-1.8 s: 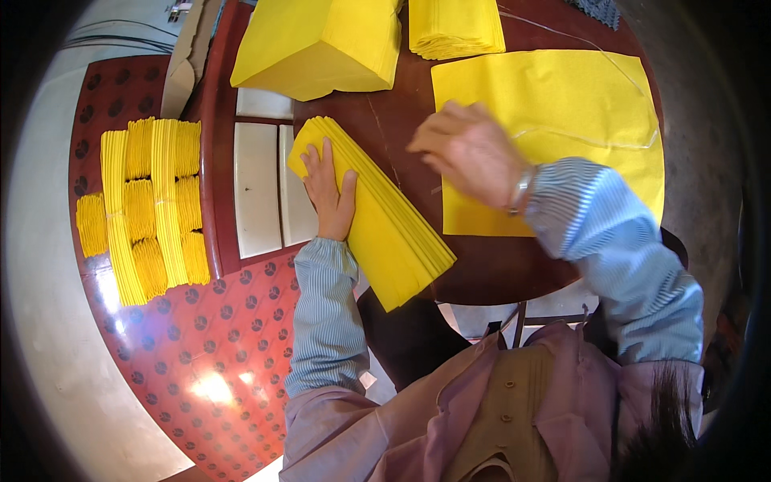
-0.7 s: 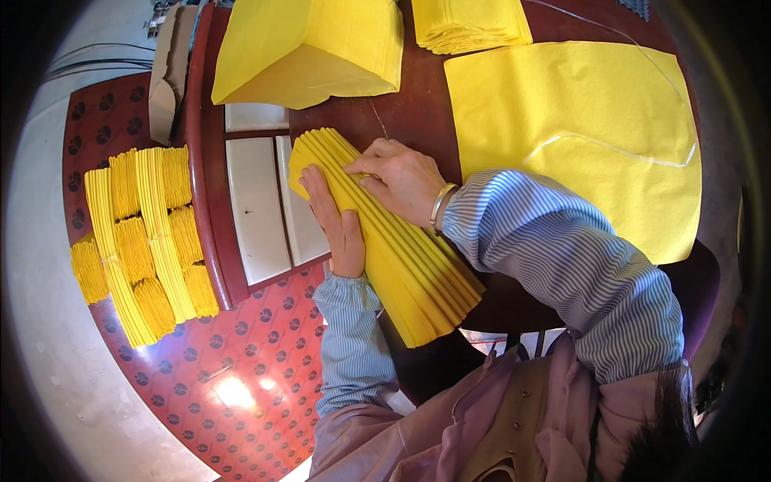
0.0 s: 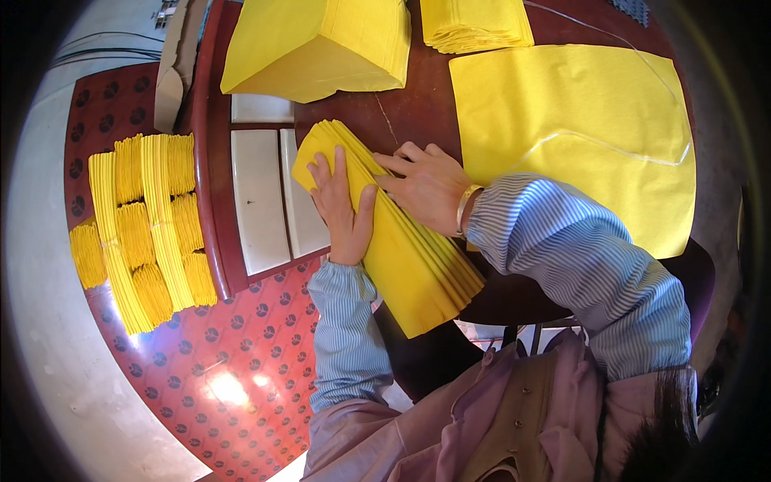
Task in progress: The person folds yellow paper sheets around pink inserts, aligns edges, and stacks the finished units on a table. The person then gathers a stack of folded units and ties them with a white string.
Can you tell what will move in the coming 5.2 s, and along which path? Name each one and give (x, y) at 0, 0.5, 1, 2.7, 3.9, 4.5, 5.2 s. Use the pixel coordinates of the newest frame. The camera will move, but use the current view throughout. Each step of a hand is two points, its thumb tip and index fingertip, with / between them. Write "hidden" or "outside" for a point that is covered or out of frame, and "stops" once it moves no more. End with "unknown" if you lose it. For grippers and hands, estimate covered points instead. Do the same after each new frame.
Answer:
stack of folded yellow paper units: (388, 231) (387, 231) (384, 231) (383, 232) (399, 204) (386, 219) (386, 219)
white plastic string: (584, 136) (584, 136) (584, 136) (584, 136) (566, 111) (571, 252) (525, 303)
left hand: (372, 187)/(338, 151) (365, 181)/(337, 147) (356, 180)/(334, 147) (362, 178)/(338, 145) (382, 164)/(348, 134) (494, 356)/(517, 337) (486, 387)/(530, 381)
right hand: (401, 198)/(383, 182) (435, 237)/(417, 227) (434, 247)/(414, 233) (431, 248)/(416, 232) (569, 143)/(558, 116) (552, 280)/(557, 275) (522, 402)/(522, 396)

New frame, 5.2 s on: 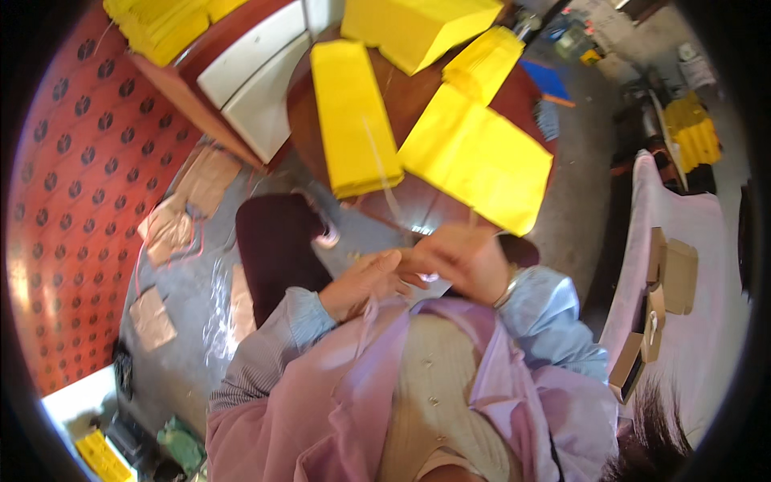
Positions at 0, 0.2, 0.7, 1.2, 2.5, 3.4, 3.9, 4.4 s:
white plastic string: (404, 231) (403, 251) (462, 256) (310, 342) (310, 342) (310, 342) hidden hidden
white plastic string: hidden hidden hidden hidden (287, 361) (278, 332) (265, 271) (312, 251)
left hand: (391, 246)/(418, 264) (432, 205)/(462, 221) (374, 278)/(385, 290) (298, 424)/(300, 430) (308, 354)/(308, 355) (178, 337)/(190, 310) (200, 307)/(212, 285) (320, 251)/(341, 250)
right hand: (426, 259)/(426, 253) (434, 295)/(434, 294) (532, 263)/(527, 266) (440, 268)/(437, 263) (431, 262)/(428, 256) (347, 255)/(332, 241) (307, 277)/(309, 298) (356, 265)/(356, 266)

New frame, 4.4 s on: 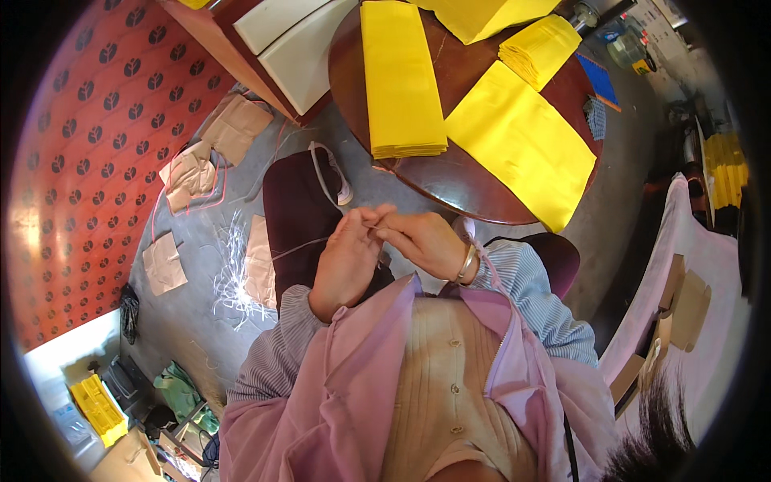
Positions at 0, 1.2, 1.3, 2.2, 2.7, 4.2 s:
stack of folded yellow paper units: (401, 80) (401, 80) (401, 80) (391, 121) (395, 107) (395, 107)
white plastic string: (340, 212) (351, 143) (353, 156) (445, 210) (439, 165) (367, 77)
left hand: (348, 214)/(371, 215) (356, 149)/(367, 159) (357, 161)/(369, 172) (350, 163)/(369, 163) (336, 137)/(353, 143) (369, 76)/(381, 78)
right hand: (385, 233)/(384, 234) (438, 149)/(439, 152) (440, 160)/(440, 163) (449, 205)/(454, 201) (447, 166)/(446, 162) (375, 78)/(374, 73)

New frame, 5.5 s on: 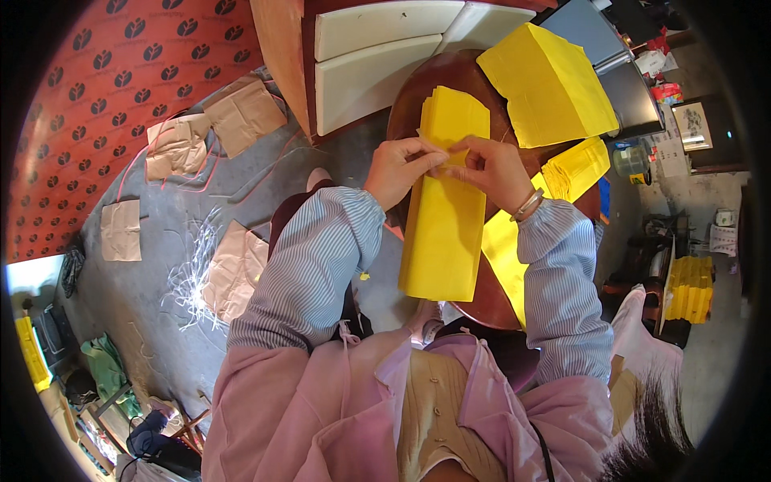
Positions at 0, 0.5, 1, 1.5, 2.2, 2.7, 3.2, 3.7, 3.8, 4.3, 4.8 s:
white plastic string: (443, 161) (450, 159) (446, 160) (450, 170) (445, 170) (428, 169) (432, 160) (449, 158) (450, 158) (449, 170) (441, 157)
left hand: (437, 157)/(440, 159) (444, 154)/(446, 152) (437, 161)/(435, 155) (442, 174)/(437, 167) (412, 174)/(406, 172) (407, 163)/(404, 167) (425, 150)/(426, 143) (444, 159)/(443, 160) (442, 156)/(443, 157) (442, 157)/(441, 158) (446, 164)/(446, 166)
right hand: (455, 166)/(458, 155) (456, 173)/(459, 166) (458, 164)/(464, 161) (460, 155)/(463, 159) (473, 160)/(477, 162) (446, 159)/(450, 159) (442, 161)/(437, 158) (459, 151)/(451, 148) (460, 152)/(454, 149) (464, 160)/(460, 158) (445, 144)/(443, 138)

